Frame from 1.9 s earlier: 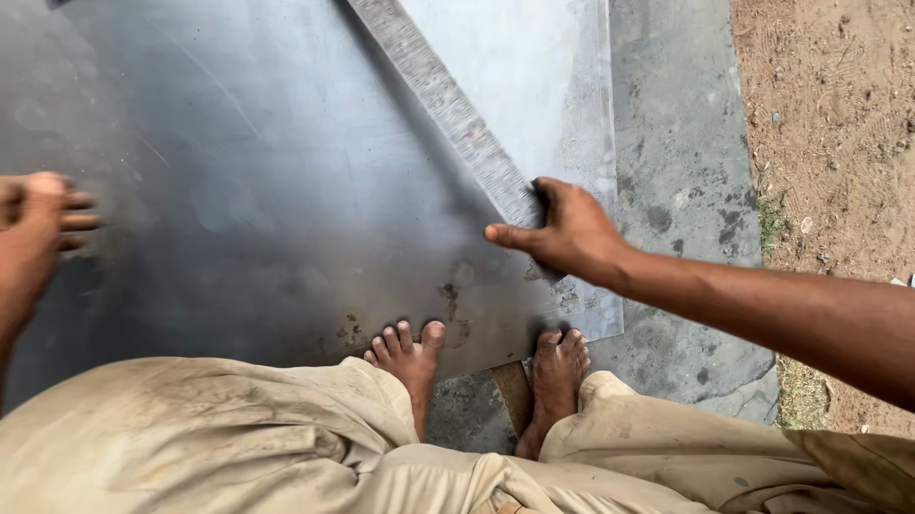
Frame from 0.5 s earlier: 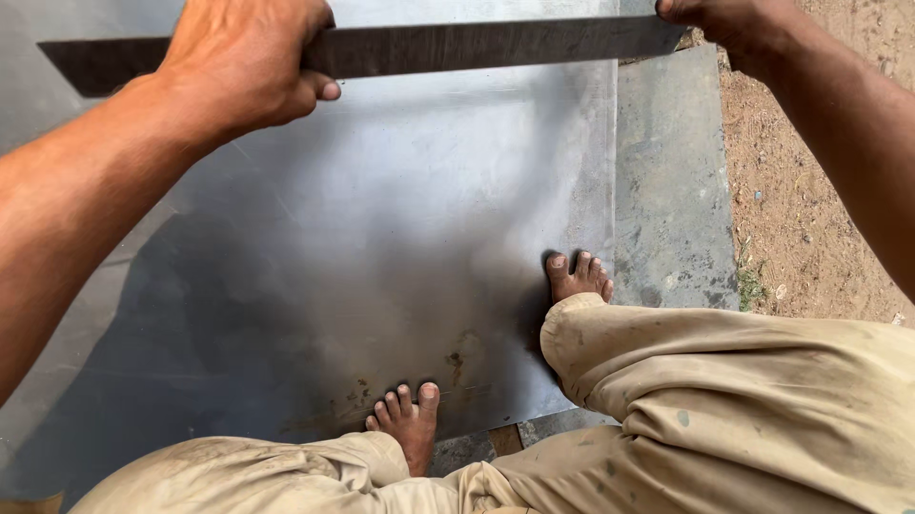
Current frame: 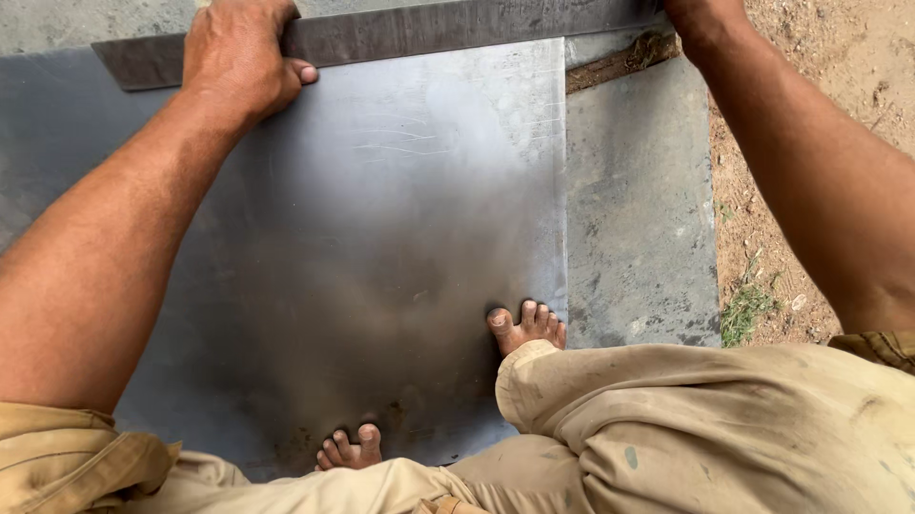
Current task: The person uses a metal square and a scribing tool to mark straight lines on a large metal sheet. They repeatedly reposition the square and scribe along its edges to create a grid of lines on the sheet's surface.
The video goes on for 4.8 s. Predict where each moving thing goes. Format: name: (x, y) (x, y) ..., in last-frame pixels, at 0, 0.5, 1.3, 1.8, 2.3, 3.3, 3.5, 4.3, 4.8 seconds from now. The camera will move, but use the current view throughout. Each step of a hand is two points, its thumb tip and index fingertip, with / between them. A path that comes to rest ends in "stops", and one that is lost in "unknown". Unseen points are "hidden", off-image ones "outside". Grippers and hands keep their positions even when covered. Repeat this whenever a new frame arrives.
L-shaped metal square: (419, 55) (448, 41) (421, 50) (415, 53) (414, 53) (412, 48) (415, 47) (413, 55) (412, 61)
small metal scribing tool: hidden hidden (588, 77) (537, 57) (527, 57) (503, 189) (507, 182) (524, 92) (512, 65)

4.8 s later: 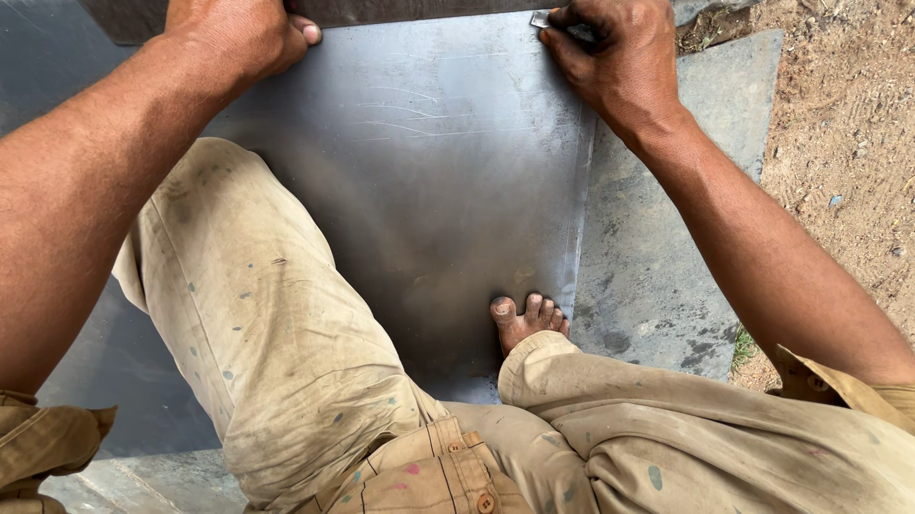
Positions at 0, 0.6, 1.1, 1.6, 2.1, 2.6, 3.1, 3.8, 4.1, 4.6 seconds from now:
L-shaped metal square: (436, 9) outside outside outside outside outside (461, 1) (466, 5) (463, 21) (463, 92)
small metal scribing tool: (549, 21) (534, 26) (521, 30) (522, 28) (497, 166) (520, 45) (513, 34) hidden hidden hidden
left hand: (341, 22)/(307, 12) (336, 25)/(305, 1) (350, 16)/outside unknown
right hand: (539, 20)/(546, 13) (532, 94)/(535, 81) (502, 23)/(518, 13) (507, 25)/(518, 15) (504, 172)/(514, 160) (509, 50)/(525, 40) (496, 26)/(512, 22) outside outside (619, 31)/(662, 6)

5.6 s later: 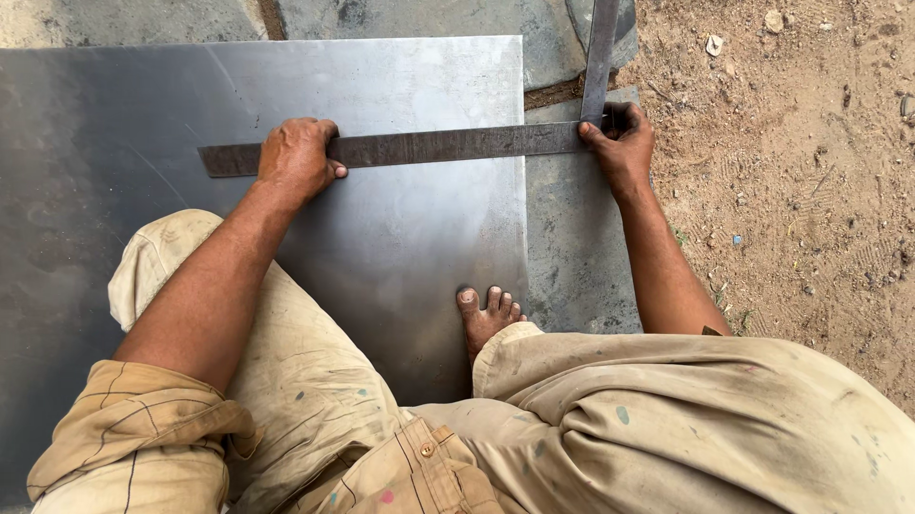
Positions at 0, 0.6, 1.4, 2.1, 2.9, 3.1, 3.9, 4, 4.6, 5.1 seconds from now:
L-shaped metal square: (443, 144) (444, 154) (442, 162) (438, 159) (438, 163) stops
small metal scribing tool: hidden (547, 187) (520, 179) (514, 179) (507, 180) (504, 175) (498, 181) (498, 181) (485, 183) (485, 183)
left hand: (364, 166)/(349, 130) (353, 177)/(336, 147) (351, 184)/(331, 156) (347, 183)/(332, 152) (346, 185)/(332, 156) (346, 186)/(332, 157) (351, 182)/(337, 154) stops
right hand: (566, 100)/(588, 85) (542, 186)/(547, 170) (516, 185)/(525, 179) (504, 238)/(508, 224) (505, 187)/(514, 183) (501, 182)/(510, 178) (496, 186)/(503, 181) (495, 185)/(503, 178) (483, 191)/(493, 186) (481, 189)/(490, 183)

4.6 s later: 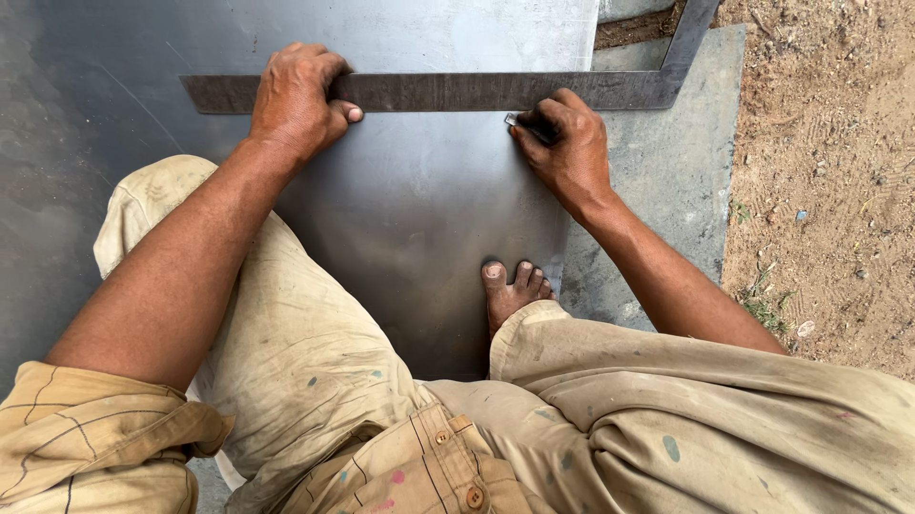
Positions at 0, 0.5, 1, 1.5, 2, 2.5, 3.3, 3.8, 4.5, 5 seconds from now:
L-shaped metal square: (472, 91) (474, 92) (474, 91) (474, 92) (474, 92) (472, 91) (643, 11) (553, 370) outside outside
small metal scribing tool: (519, 121) (518, 121) (465, 245) (503, 168) (511, 121) hidden hidden hidden hidden hidden
left hand: (368, 110)/(352, 78) (371, 111)/(353, 77) (367, 111)/(353, 77) (366, 111)/(351, 80) (372, 110)/(357, 77) (362, 107)/(349, 80) (374, 93)/(337, 60) (401, 64)/(357, 17) (353, 121)/(364, 69) (367, 327)/(373, 317)
right hand: (515, 131)/(527, 126) (514, 128)/(524, 122) (471, 255)/(478, 247) (504, 178)/(514, 167) (502, 125)/(513, 121) (481, 222)/(485, 219) (642, 83)/(702, 58) (828, 126)/(832, 144) (536, 333)/(559, 327) outside

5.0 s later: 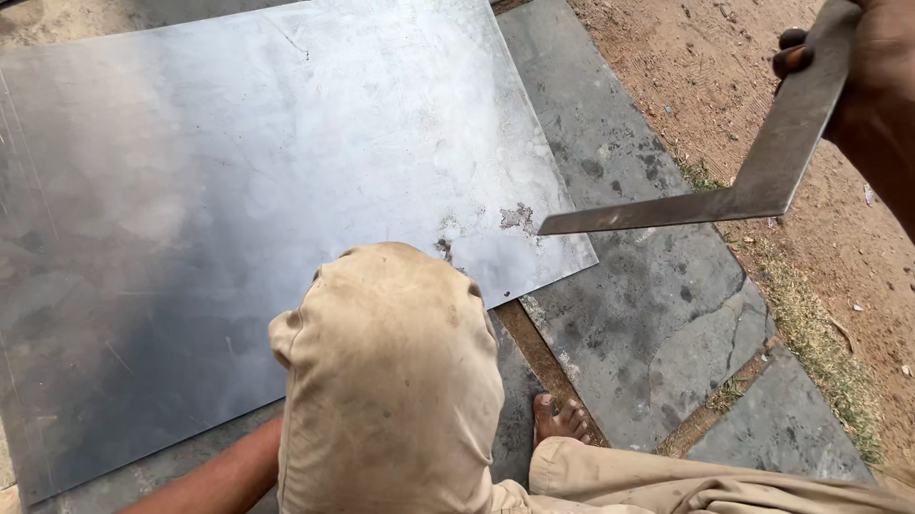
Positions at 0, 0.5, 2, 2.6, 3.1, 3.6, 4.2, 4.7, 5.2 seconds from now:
L-shaped metal square: (779, 150) (800, 195) (599, 271) (599, 271) (599, 271) (641, 347) (638, 341) (608, 266) (532, 6)
small metal scribing tool: hidden hidden hidden hidden hidden hidden hidden (580, 123) (593, 180)
large metal sheet: (257, 193) (257, 193) (249, 175) (277, 49) (297, 116) (297, 116) (220, 194) (255, 151) (255, 151)
left hand: (415, 361)/(415, 358) (431, 366)/(429, 364) (291, 326)/(282, 332) (301, 277)/(276, 305) (352, 364)/(329, 364) outside (275, 314)/(248, 286) (353, 240)/(339, 197) (465, 173)/(445, 81)
right hand: outside/(798, 7) (668, 151)/(700, 190) (557, 270)/(569, 290) (409, 303)/(369, 309) (503, 216)/(520, 210) (611, 271)/(658, 236) (613, 263)/(659, 225) (552, 124)/(588, 101) outside

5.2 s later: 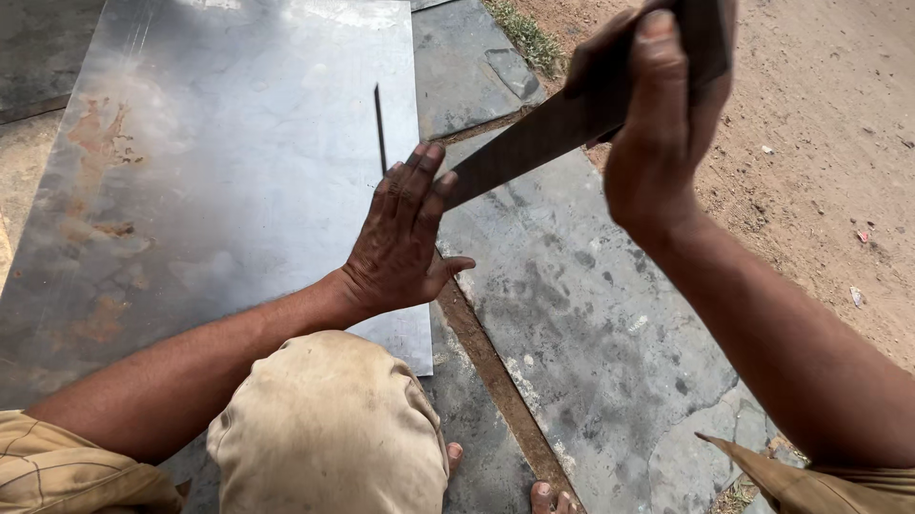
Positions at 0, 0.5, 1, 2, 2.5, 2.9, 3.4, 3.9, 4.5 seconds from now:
L-shaped metal square: (522, 146) (367, 239) (391, 293) (394, 352) (402, 356) (400, 347) (399, 344) (399, 331) (402, 309)
small metal scribing tool: (587, 270) (601, 326) (614, 350) (633, 391) (640, 392) (636, 387) (633, 384) (621, 370) (570, 328)
left hand: (466, 259)/(452, 181) (274, 310)/(245, 300) (344, 352)/(342, 330) (274, 425)/(257, 388) (274, 428)/(253, 392) (272, 420)/(251, 387) (276, 420)/(256, 385) (279, 408)/(260, 377) (293, 385)/(283, 343)
right hand: (656, 36)/(627, 42) (605, 231)/(609, 258) (529, 348)/(546, 312) (560, 419)/(566, 380) (567, 416)/(568, 379) (566, 404)/(565, 371) (564, 402)/(565, 369) (553, 391)/(558, 358) (512, 375)/(522, 346)

